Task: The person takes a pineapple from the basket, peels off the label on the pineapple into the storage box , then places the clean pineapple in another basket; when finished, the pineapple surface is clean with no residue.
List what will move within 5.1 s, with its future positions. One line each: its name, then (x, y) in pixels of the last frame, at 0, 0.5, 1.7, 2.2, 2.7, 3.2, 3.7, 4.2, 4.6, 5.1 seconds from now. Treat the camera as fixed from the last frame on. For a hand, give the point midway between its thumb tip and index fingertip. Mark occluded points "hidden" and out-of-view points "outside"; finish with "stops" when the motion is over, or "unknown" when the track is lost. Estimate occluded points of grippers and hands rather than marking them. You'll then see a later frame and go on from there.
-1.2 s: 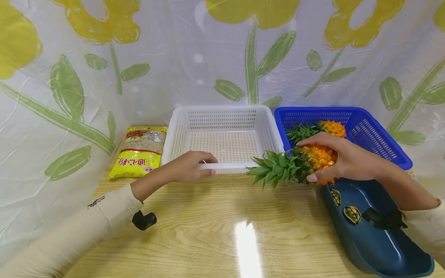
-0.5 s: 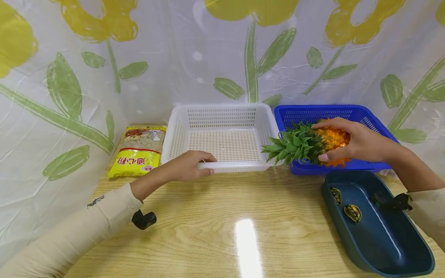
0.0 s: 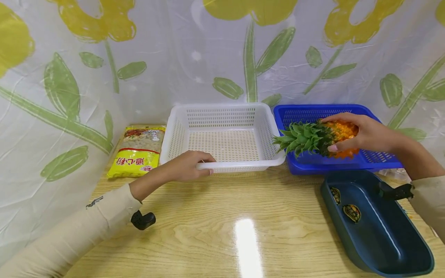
orange pineapple with green crown: (334, 139) (344, 136) (347, 144) (345, 149) (342, 151) (342, 151) (344, 153) stops
right hand: (319, 135) (328, 129) (329, 134) (326, 139) (324, 140) (323, 139) (326, 143) (327, 144) stops

